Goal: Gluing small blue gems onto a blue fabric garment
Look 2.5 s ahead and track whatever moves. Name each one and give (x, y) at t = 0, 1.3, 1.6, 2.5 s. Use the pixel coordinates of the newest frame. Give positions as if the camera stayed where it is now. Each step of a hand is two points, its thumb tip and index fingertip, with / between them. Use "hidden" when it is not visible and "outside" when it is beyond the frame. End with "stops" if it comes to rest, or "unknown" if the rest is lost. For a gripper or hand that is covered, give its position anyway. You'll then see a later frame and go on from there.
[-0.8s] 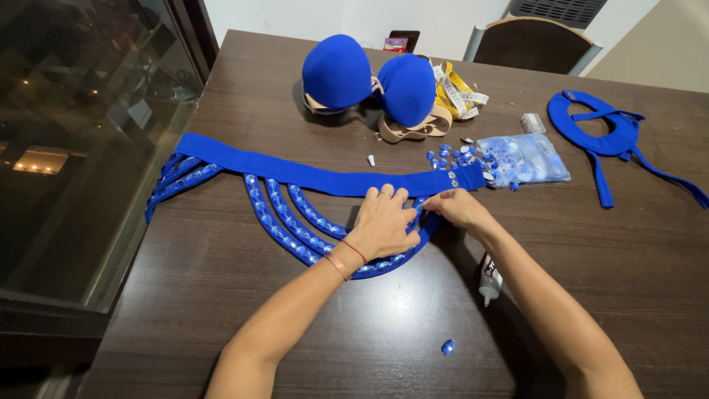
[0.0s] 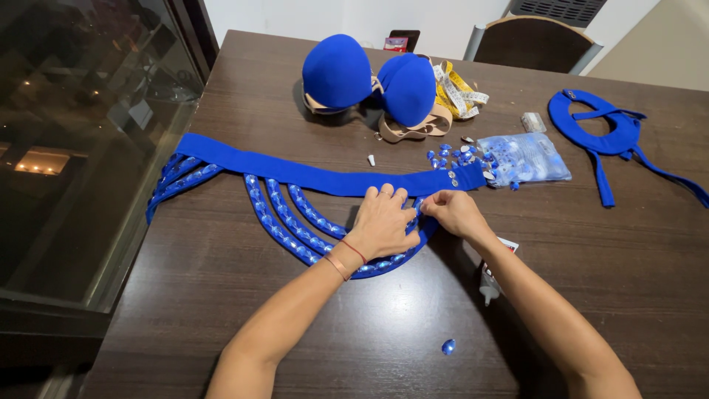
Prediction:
left hand: (415, 232)/(408, 216) (399, 204)/(399, 204) (401, 213)/(398, 213) (401, 212)/(398, 212)

